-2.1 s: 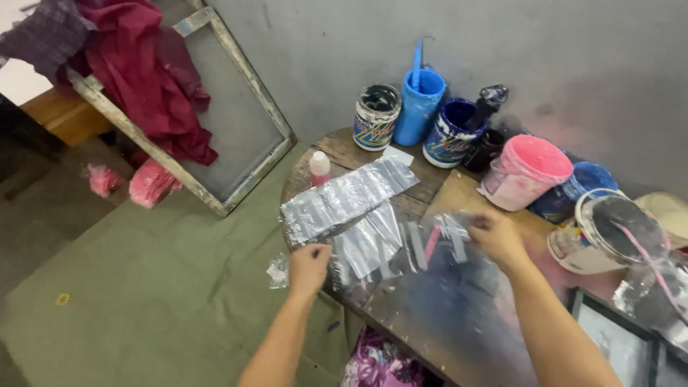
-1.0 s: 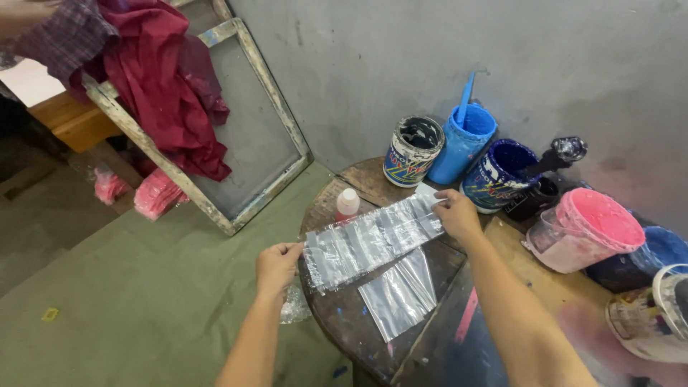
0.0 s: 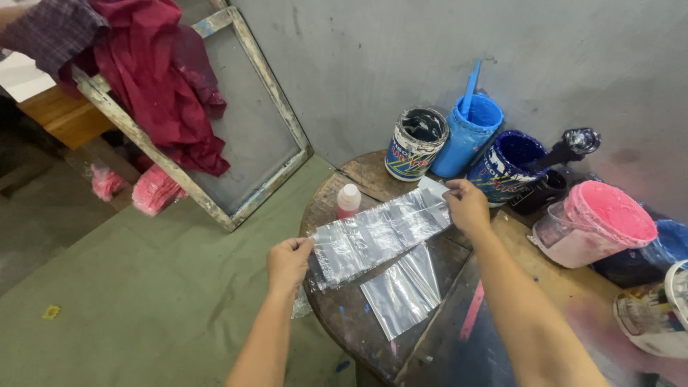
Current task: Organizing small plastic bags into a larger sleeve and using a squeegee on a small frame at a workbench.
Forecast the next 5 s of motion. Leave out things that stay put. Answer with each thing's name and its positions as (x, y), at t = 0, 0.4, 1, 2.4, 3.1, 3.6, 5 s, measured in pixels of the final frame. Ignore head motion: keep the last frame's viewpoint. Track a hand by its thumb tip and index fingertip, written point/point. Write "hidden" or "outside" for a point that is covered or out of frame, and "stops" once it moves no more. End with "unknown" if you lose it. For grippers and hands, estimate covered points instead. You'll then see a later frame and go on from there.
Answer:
clear plastic bag strip: hidden hidden (402, 283) (529, 346) (558, 377) (529, 356) (541, 374)
left hand: (311, 244)/(311, 246) (314, 243)/(305, 246) (407, 310)/(399, 286) (476, 354)/(479, 317) outside/(563, 379) outside/(522, 351) outside/(536, 355)
right hand: (447, 197)/(447, 186) (447, 193)/(447, 186) (409, 283)/(418, 284) outside outside outside (536, 385)/(554, 367)

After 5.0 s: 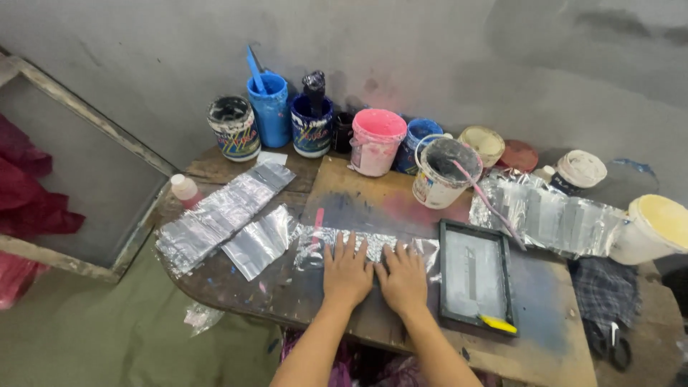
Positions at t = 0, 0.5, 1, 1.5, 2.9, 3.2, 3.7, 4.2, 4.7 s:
clear plastic bag strip: (368, 252) (365, 254) (385, 269) (420, 281) (396, 251) (397, 252) stops
small black screen printing frame: (476, 277) (476, 277) (500, 296) (542, 305) stops
left hand: (371, 264)/(364, 242) (409, 279)/(408, 262) (495, 328)/(480, 300) (492, 331)/(483, 297) (377, 268)/(362, 240) (377, 268)/(359, 240) (374, 240)/(376, 217) (371, 241)/(371, 220) (377, 239)/(370, 220)
right hand: (375, 263)/(385, 247) (489, 278)/(488, 262) (543, 309)/(542, 298) (589, 333)/(585, 317) (414, 269)/(429, 250) (414, 270)/(430, 249) (352, 233)/(364, 212) (372, 238)/(388, 222) (431, 250)/(451, 236)

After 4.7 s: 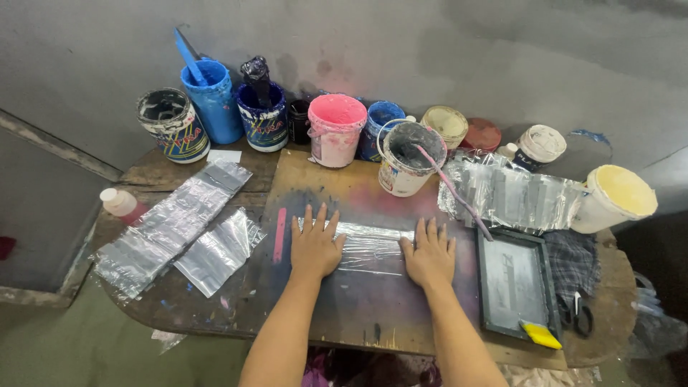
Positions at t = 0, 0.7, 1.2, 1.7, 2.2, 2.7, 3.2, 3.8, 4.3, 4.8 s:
clear plastic bag strip: (371, 248) (357, 248) stops
left hand: (345, 234)/(337, 215) (323, 270)/(305, 215) (303, 228)/(305, 210) (298, 241)/(304, 218) (298, 245)/(305, 216) (304, 233)/(306, 216) (304, 234)/(306, 218) (304, 233)/(305, 218) (304, 234)/(305, 218) (316, 247)/(304, 217)
right hand: (402, 239)/(421, 222) (405, 239)/(423, 222) (340, 223)/(355, 197) (270, 231)/(289, 204) (271, 232)/(295, 210) (288, 241)/(312, 221) (309, 247)/(335, 224) (351, 249)/(377, 228) (385, 251)/(412, 233) (386, 253)/(417, 233)

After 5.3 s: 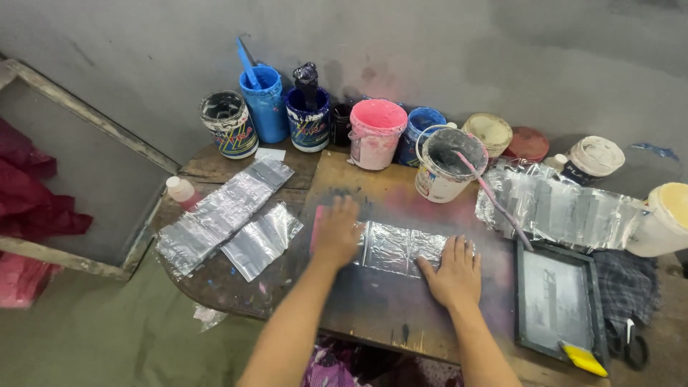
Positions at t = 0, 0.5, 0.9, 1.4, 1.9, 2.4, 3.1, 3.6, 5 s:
clear plastic bag strip: (391, 248) (399, 249) (393, 248) (399, 248) (398, 247) (400, 249) (410, 252) stops
small black screen printing frame: (560, 304) (560, 304) (560, 304) (560, 304) (560, 304) (560, 304) (560, 304) (550, 298) (351, 237)
left hand: (364, 224)/(356, 203) (384, 242)/(364, 214) (371, 262)/(352, 214) (352, 251)/(354, 217) (372, 264)/(352, 215) (374, 264)/(351, 214) (345, 236)/(316, 194) (456, 298)/(452, 263) (313, 259)/(312, 243)
right hand: (418, 256)/(451, 239) (418, 257)/(452, 239) (428, 252)/(460, 242) (325, 239)/(343, 214) (396, 253)/(424, 233) (427, 264)/(462, 244) (483, 280)/(494, 265) (582, 312)/(603, 315) (373, 283)/(387, 253)

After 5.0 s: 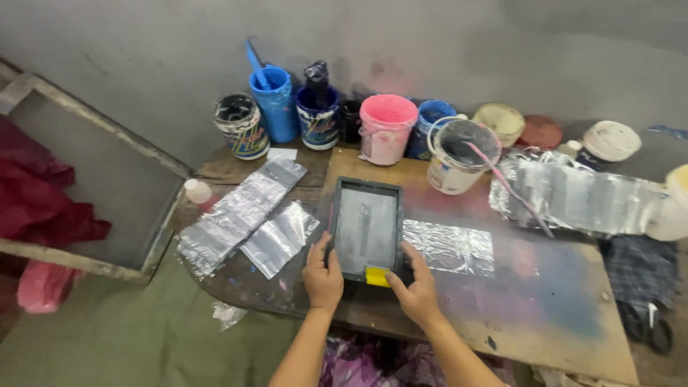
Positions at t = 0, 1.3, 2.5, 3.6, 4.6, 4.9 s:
yellow squeegee: (377, 276) (377, 276) (377, 276) (374, 267) (368, 207) (362, 243)
left hand: (330, 252)/(329, 237) (330, 254)/(333, 238) (324, 253)/(315, 236) (346, 218)/(337, 200) (331, 220)/(325, 190) (329, 221)/(323, 190)
right hand: (390, 274)/(403, 245) (387, 286)/(405, 241) (383, 288)/(399, 243) (379, 271)/(378, 268) (371, 210)/(370, 206) (369, 250)/(362, 246)

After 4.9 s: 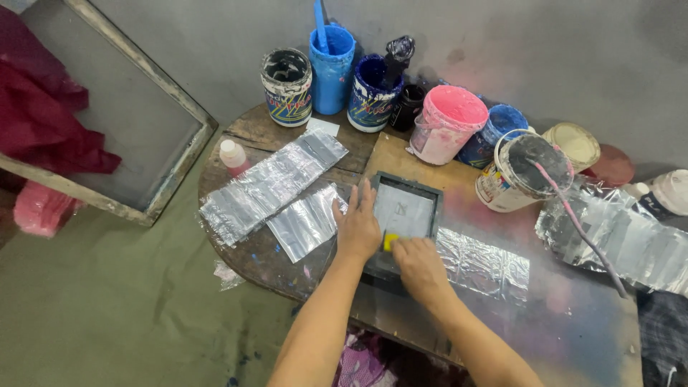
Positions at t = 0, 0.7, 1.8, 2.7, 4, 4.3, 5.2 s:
yellow squeegee: (391, 243) (391, 249) (390, 249) (392, 266) (405, 199) (387, 239) (381, 239)
right hand: (399, 252)/(393, 247) (402, 259)/(394, 253) (401, 253)/(397, 254) (403, 266)/(396, 264) (415, 199)/(408, 203) (398, 243)/(391, 243) (389, 242)/(384, 242)

